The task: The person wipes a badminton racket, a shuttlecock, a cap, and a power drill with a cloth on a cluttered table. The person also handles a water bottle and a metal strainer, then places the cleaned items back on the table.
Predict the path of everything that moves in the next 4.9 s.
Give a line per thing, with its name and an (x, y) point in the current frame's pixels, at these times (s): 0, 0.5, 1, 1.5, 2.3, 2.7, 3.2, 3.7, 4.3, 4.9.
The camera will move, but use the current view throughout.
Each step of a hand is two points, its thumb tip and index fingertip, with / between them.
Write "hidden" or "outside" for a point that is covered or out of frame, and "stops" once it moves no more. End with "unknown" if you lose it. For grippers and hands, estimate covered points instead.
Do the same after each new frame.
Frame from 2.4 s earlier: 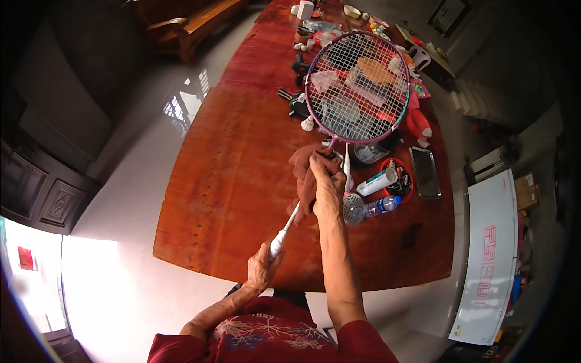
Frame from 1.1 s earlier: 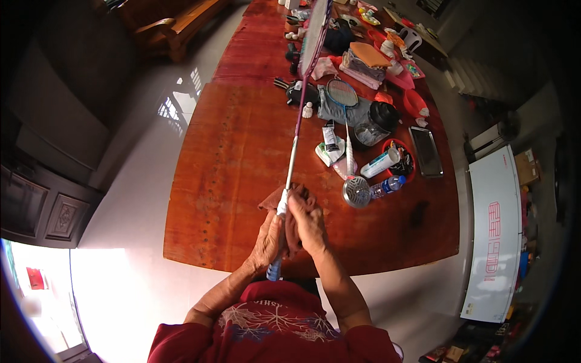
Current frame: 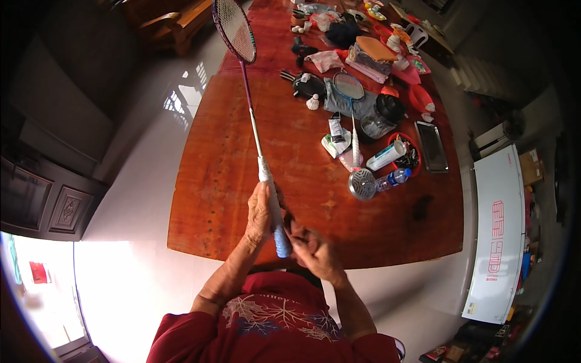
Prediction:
purple badminton racket: (235, 29) (217, 11) (185, 90) (283, 114) (306, 108) (311, 100) (312, 98) (312, 97) (295, 96) (276, 125)
brown cloth: (297, 238) (304, 231) (324, 256) (325, 139) (324, 33) (276, 87) (284, 84) (297, 54) (328, 160) (298, 123)
left hand: (262, 184)/(276, 188) (258, 182)/(272, 163) (206, 126)/(227, 122) (302, 177)/(316, 176) (328, 168)/(341, 171) (319, 165)/(331, 175) (324, 164)/(335, 165) (325, 164)/(341, 163) (279, 156)/(321, 159) (314, 171)/(323, 172)
right hand: (294, 244)/(295, 231) (295, 236)/(296, 227) (325, 257)/(322, 251) (320, 139)/(324, 114) (319, 42)/(315, 21) (241, 125)/(229, 116) (259, 115)/(242, 103) (319, 77)/(314, 57) (346, 179)/(339, 170) (287, 176)/(285, 155)

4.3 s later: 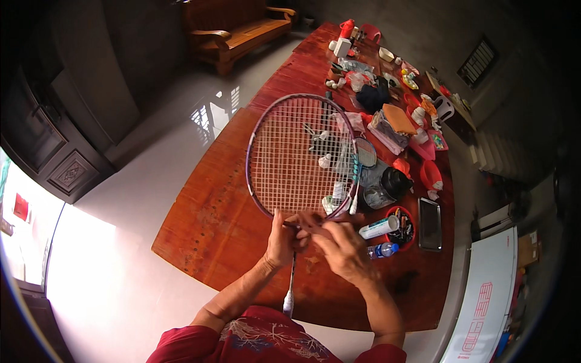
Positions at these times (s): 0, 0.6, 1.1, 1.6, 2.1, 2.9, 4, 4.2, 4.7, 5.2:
purple badminton racket: (302, 158) (279, 178) (268, 184) (250, 170) (270, 165) (220, 147) (275, 157) (280, 157) (282, 158) (261, 155)
brown cloth: (313, 224) (291, 188) (283, 141) (202, 107) (303, 125) (267, 168) (252, 126) (229, 109) (232, 139) (271, 200)
left hand: (272, 208)/(309, 220) (301, 229)/(311, 231) (281, 233)/(282, 243) (247, 220)/(249, 235) (238, 210)/(266, 213) (227, 192)/(245, 188) (272, 233)/(278, 217) (272, 231)/(282, 216) (273, 230)/(277, 221) (245, 189)/(271, 204)
right hand: (325, 244)/(320, 235) (270, 229)/(270, 213) (302, 134)/(311, 113) (207, 134)/(205, 115) (322, 121)/(333, 111) (258, 164)/(277, 151) (272, 129)/(262, 107) (230, 118)/(224, 101) (222, 161)/(221, 150) (268, 210)/(265, 193)

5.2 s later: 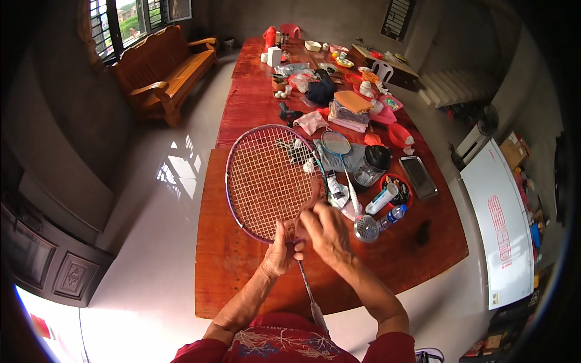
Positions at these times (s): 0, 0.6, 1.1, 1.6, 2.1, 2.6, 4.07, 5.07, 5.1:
purple badminton racket: (275, 184) (261, 184) (255, 186) (301, 152) (337, 136) (339, 144) stops
brown cloth: (309, 216) (329, 302) (317, 321) (353, 286) (366, 225) (366, 222) (286, 277) (217, 289) (211, 285)
left hand: (278, 219)/(300, 221) (268, 218)/(288, 218) (267, 208)/(280, 210) (304, 202)/(303, 201) (289, 240)/(288, 241) (288, 245)/(287, 247) (239, 295)/(240, 296) (171, 293)/(174, 292) (165, 290)/(168, 289)
right hand: (309, 225)/(303, 213) (321, 292)/(324, 286) (309, 320)/(316, 312) (342, 278)/(349, 276) (356, 210)/(362, 210) (357, 208)/(363, 208) (287, 283)/(287, 271) (216, 285)/(218, 284) (212, 281)/(214, 281)

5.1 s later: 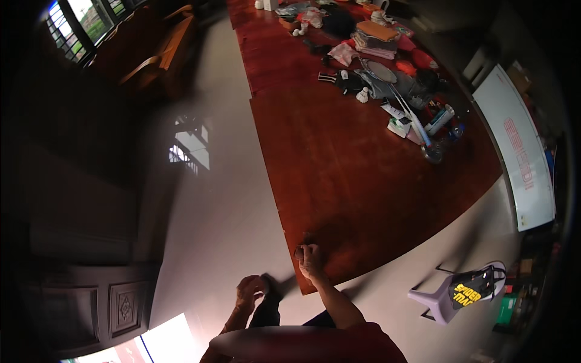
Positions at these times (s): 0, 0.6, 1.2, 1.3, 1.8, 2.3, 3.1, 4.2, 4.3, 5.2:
brown cloth: (302, 251) (307, 235) (303, 200) (308, 192) (305, 176) (307, 168) (355, 84) (340, 68) (337, 70) (332, 40)
white shuttlecock: (362, 95) (362, 95) (362, 95) (362, 95) (362, 95) (364, 100) (347, 56) (341, 55) (341, 54) (313, 33)
left hand: (257, 280)/(258, 276) (243, 223)/(244, 224) (297, 145)/(296, 147) (308, 134)/(306, 137) (348, 100)/(351, 94) (362, 103)/(363, 99) (344, 64)/(353, 67) (338, 65)/(345, 71) (337, 64)/(343, 70) (320, 36)/(327, 42)
right hand: (303, 246)/(303, 246) (303, 234)/(310, 228) (305, 193)/(314, 193) (311, 187)/(321, 188) (310, 178)/(320, 174) (314, 171)/(322, 168) (348, 87)/(359, 82) (336, 68)/(351, 65) (329, 72)/(344, 68) (327, 42)/(335, 38)

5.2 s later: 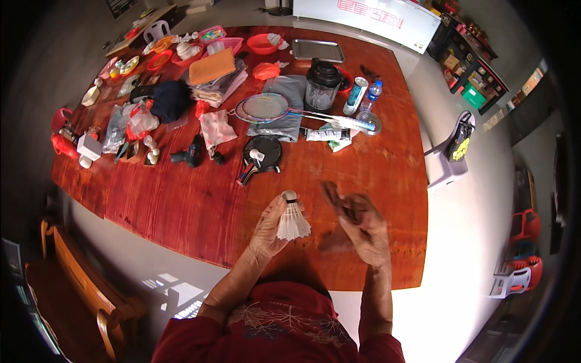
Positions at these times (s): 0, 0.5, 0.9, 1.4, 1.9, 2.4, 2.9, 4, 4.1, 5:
brown cloth: (340, 214) (318, 220) (335, 214) (304, 231) (312, 222) (318, 233) (305, 208) (308, 210) (310, 217) (331, 235)
white shuttlecock: (292, 219) (283, 221) (282, 207) (292, 201) (291, 201) (305, 205) (294, 219) (295, 200) (295, 208) (314, 177)
left hand: (281, 199)/(293, 196) (271, 199)/(289, 197) (267, 189)/(284, 187) (273, 189)/(284, 180) (269, 188)/(281, 185) (296, 194)/(295, 188) (288, 202)/(300, 194) (295, 204)/(301, 191) (288, 202)/(294, 192) (314, 175)/(308, 173)
right hand: (337, 220)/(342, 209) (319, 232)/(318, 211) (327, 219)/(333, 202) (299, 237)/(304, 223) (304, 226)/(305, 219) (316, 239)/(312, 230) (308, 220)/(305, 202) (308, 223)/(311, 206) (314, 227)/(318, 211) (330, 234)/(331, 231)

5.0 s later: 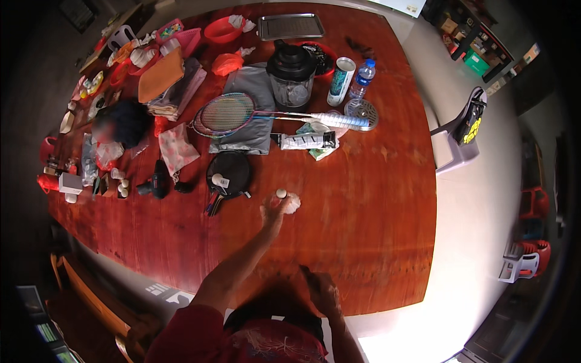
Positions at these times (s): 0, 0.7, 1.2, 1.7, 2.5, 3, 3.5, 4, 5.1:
brown cloth: (310, 280) (318, 281) (305, 284) (305, 286) (292, 249) (251, 280) (253, 282) (281, 274) (317, 286)
white shuttlecock: (289, 201) (299, 168) stops
table tennis paddle set in black case: (228, 176) (228, 176) (228, 176) (236, 188) (258, 267) (285, 280) (276, 272) (262, 293) (256, 303)
left hand: (289, 197)/(282, 193) (301, 178)/(288, 163) (224, 207)/(209, 200) (246, 220)/(234, 210) (274, 304)/(260, 280) (272, 312)/(257, 284) (272, 301)/(253, 275) (264, 310)/(248, 288) (254, 314)/(245, 298)
right hand: (310, 279)/(311, 274) (317, 283)/(321, 277) (304, 287)/(307, 280) (302, 286)/(306, 278) (294, 245)/(296, 229) (261, 294)/(252, 286) (263, 306)/(256, 301) (283, 282)/(286, 269) (325, 273)/(327, 256)

